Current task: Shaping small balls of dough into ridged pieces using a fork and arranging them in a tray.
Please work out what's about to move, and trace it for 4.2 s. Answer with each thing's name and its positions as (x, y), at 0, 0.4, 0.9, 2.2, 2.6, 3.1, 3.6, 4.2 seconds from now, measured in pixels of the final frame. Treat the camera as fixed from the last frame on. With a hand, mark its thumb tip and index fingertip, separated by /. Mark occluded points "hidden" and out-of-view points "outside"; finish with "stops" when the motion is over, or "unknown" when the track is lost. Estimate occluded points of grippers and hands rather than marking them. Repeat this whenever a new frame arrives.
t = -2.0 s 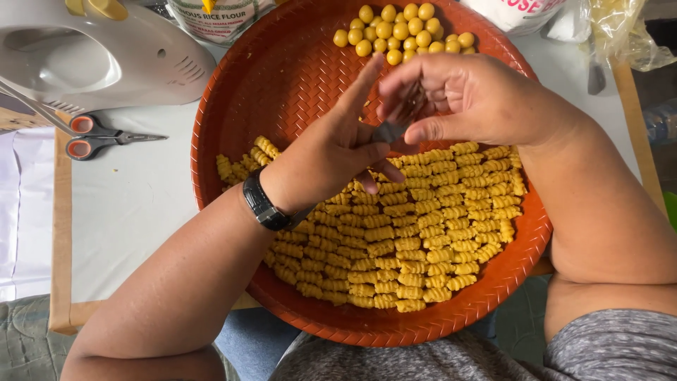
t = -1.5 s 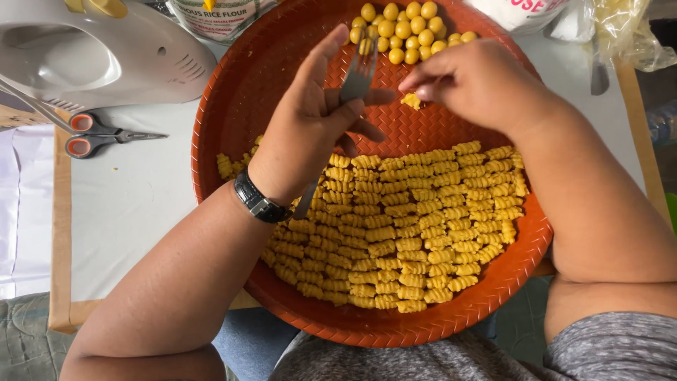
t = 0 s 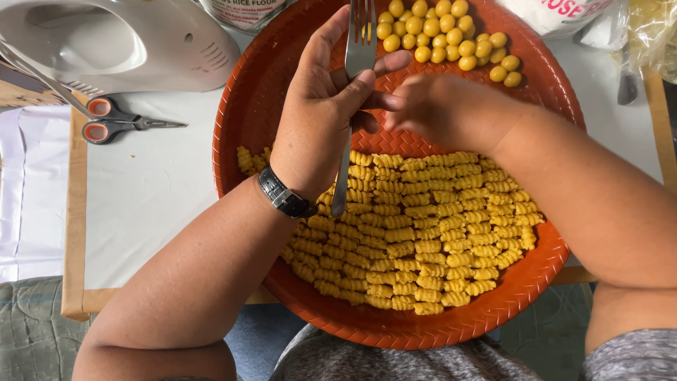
metal fork: (351, 114) (350, 114) (352, 110) (357, 115) (366, 122) (373, 138) (365, 152) (366, 155)
misshapen yellow dough scrap: hidden (426, 108) (466, 78) (436, 118) stops
yellow dough ball: (483, 49) (483, 49) hidden hidden (483, 51) (438, 52) (414, 62) (424, 72)
left hand: (370, 74)/(350, 12) (369, 74)/(351, 12) (370, 75)/(348, 13) (379, 82)/(369, 21) (389, 78)/(399, 48) (405, 101)/(426, 77) (404, 102)/(424, 67) (407, 104)/(429, 71)
right hand: (393, 115)/(403, 130) (429, 116)/(417, 107) (474, 83)/(460, 71) (470, 60)/(459, 54) (484, 62)/(489, 46) (437, 66)/(433, 44) (454, 79)/(407, 63) (478, 60)/(447, 37)

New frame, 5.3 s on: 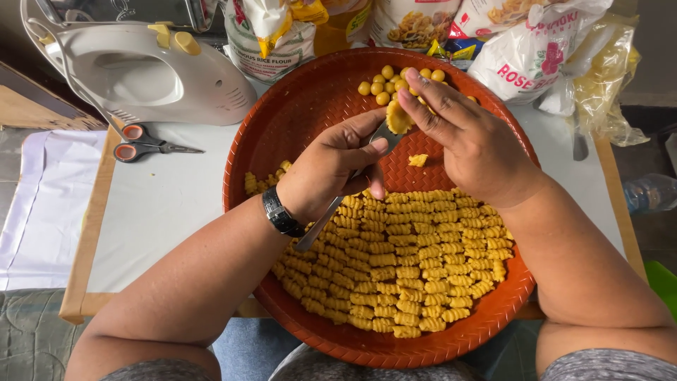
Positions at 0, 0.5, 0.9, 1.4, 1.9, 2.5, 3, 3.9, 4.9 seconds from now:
metal fork: (354, 178) (354, 179) (353, 182) (358, 175) (355, 180) (356, 182) (372, 193) (374, 193) (378, 197)
yellow dough ball: (398, 117) (396, 119) (395, 122) (399, 110) (397, 119) (400, 120) (422, 134) (423, 129) (419, 124)
left hand: (389, 145)/(410, 111) (391, 145)/(410, 109) (389, 144)/(407, 112) (390, 142)/(405, 111) (390, 146)/(407, 110) (394, 147)/(413, 112) (404, 171)/(428, 121) (404, 176)/(424, 120) (409, 177)/(429, 121)
right hand: (447, 116)/(401, 97) (441, 119)/(390, 112) (440, 122)/(394, 112) (440, 130)/(384, 120) (443, 122)/(391, 106) (440, 118)/(402, 100) (405, 155)/(432, 69) (408, 150)/(443, 64) (407, 147)/(419, 125)

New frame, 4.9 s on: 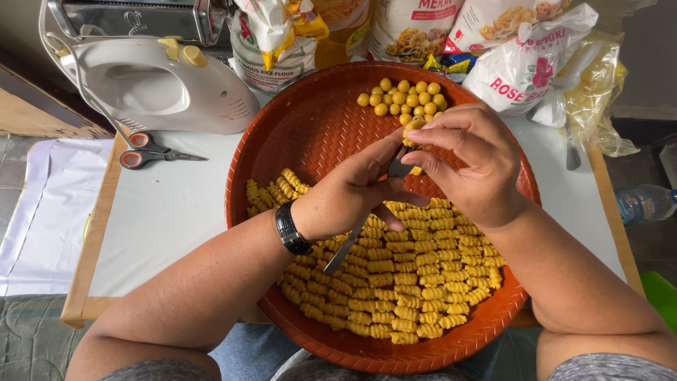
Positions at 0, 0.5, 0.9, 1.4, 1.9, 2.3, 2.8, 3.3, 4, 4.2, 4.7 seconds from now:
metal fork: (374, 203) (374, 203) (375, 202) (368, 191) (370, 191) (370, 198) (371, 198) (370, 197) (370, 198) (368, 199) (355, 187)
yellow dough ball: (414, 132) (413, 131) (413, 131) (415, 125) (419, 125) (414, 126) (416, 125) (418, 121) (419, 119) (420, 119) (437, 106)
left hand: (405, 183)/(423, 130) (403, 186)/(416, 124) (404, 183)/(417, 124) (396, 172)/(411, 139) (400, 175)/(420, 140) (402, 179)/(416, 128) (401, 183)/(416, 130) (401, 183)/(415, 124) (400, 186)/(415, 126) (400, 186)/(415, 126) (384, 161)/(387, 100)
right hand: (402, 154)/(413, 133) (407, 147)/(416, 125) (424, 137)/(420, 121) (431, 128)/(421, 116) (423, 134)/(426, 122) (417, 135)/(420, 122) (420, 134)/(425, 117) (425, 128)/(430, 112) (426, 133)/(427, 107) (426, 134)/(420, 105) (446, 108)/(432, 80)

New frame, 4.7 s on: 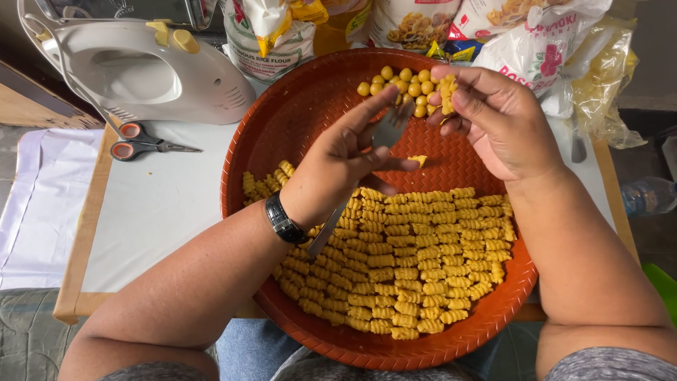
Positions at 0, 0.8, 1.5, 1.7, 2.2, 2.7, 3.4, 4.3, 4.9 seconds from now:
metal fork: (358, 180) (344, 160) (346, 161) (345, 160) (346, 158) (351, 157) (357, 179) (352, 175) (352, 175)
yellow dough ball: (447, 94) (450, 130) (492, 189) (491, 191) (487, 189) (487, 189) hidden hidden hidden
yellow dough ball: hidden hidden (446, 117) (446, 117) (446, 117) (443, 114) (393, 119) (394, 114) (396, 112)
left hand: (388, 153)/(391, 89) (366, 127)/(354, 69) (368, 129)/(356, 71) (367, 129)/(355, 71) (366, 129)/(355, 71) (372, 122)/(378, 79) (389, 144)/(406, 109) (385, 136)/(404, 97) (387, 138)/(405, 100)
right hand: (454, 97)/(439, 68) (453, 146)/(435, 121) (501, 185)/(481, 183) (497, 189)/(481, 185) (499, 120)/(481, 112) (441, 113)/(450, 107) (411, 123)/(395, 112) (407, 147)/(380, 114) (420, 143)/(397, 92)

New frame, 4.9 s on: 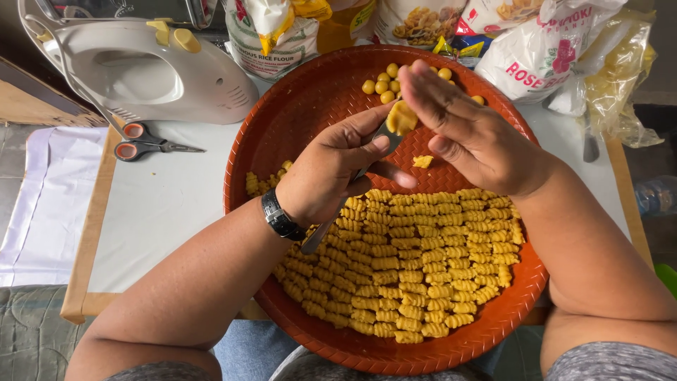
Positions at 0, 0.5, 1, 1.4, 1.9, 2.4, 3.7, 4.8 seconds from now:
metal fork: (357, 178) (358, 180) (358, 179) (358, 179) (360, 180) (361, 181) (381, 194) (380, 194)
yellow dough ball: (401, 117) (399, 122) (403, 119) (405, 114) (408, 114) (408, 116) (433, 124) (426, 117)
left hand: (392, 140)/(411, 100) (393, 142)/(410, 102) (393, 143)/(410, 100) (393, 140)/(411, 100) (394, 142)/(413, 102) (395, 141)/(415, 103) (407, 178)/(428, 111) (406, 174)/(416, 106)
right hand: (427, 145)/(403, 93) (412, 139)/(395, 101) (421, 134)/(401, 93) (427, 140)/(411, 88) (432, 143)/(408, 88) (428, 142)/(407, 89) (413, 143)/(429, 58) (413, 152)/(430, 82)

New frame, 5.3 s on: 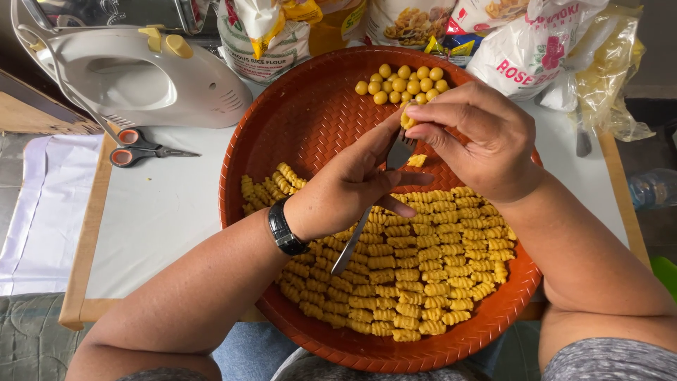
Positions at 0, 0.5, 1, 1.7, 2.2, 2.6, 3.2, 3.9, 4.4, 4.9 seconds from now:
metal fork: (376, 194) (366, 186) (365, 180) (365, 182) (367, 185) (364, 183) (367, 188) stops
yellow dough ball: (409, 116) (409, 107) (408, 102) (416, 110) (410, 108) (415, 106) (414, 111) (417, 111) (416, 106) (419, 105)
left hand: (400, 174)/(411, 109) (393, 161)/(408, 120) (392, 159)/(402, 113) (395, 165)/(410, 116) (394, 166)/(404, 105) (393, 164)/(402, 107) (397, 169)/(406, 109) stops
right hand: (409, 128)/(413, 112) (433, 107)/(419, 99) (409, 132)/(417, 100) (406, 133)/(419, 103) (409, 131)/(414, 103) (431, 125)/(427, 89) (419, 128)/(421, 106) (413, 124)/(421, 99) (413, 128)/(417, 97) (419, 122)/(419, 89)

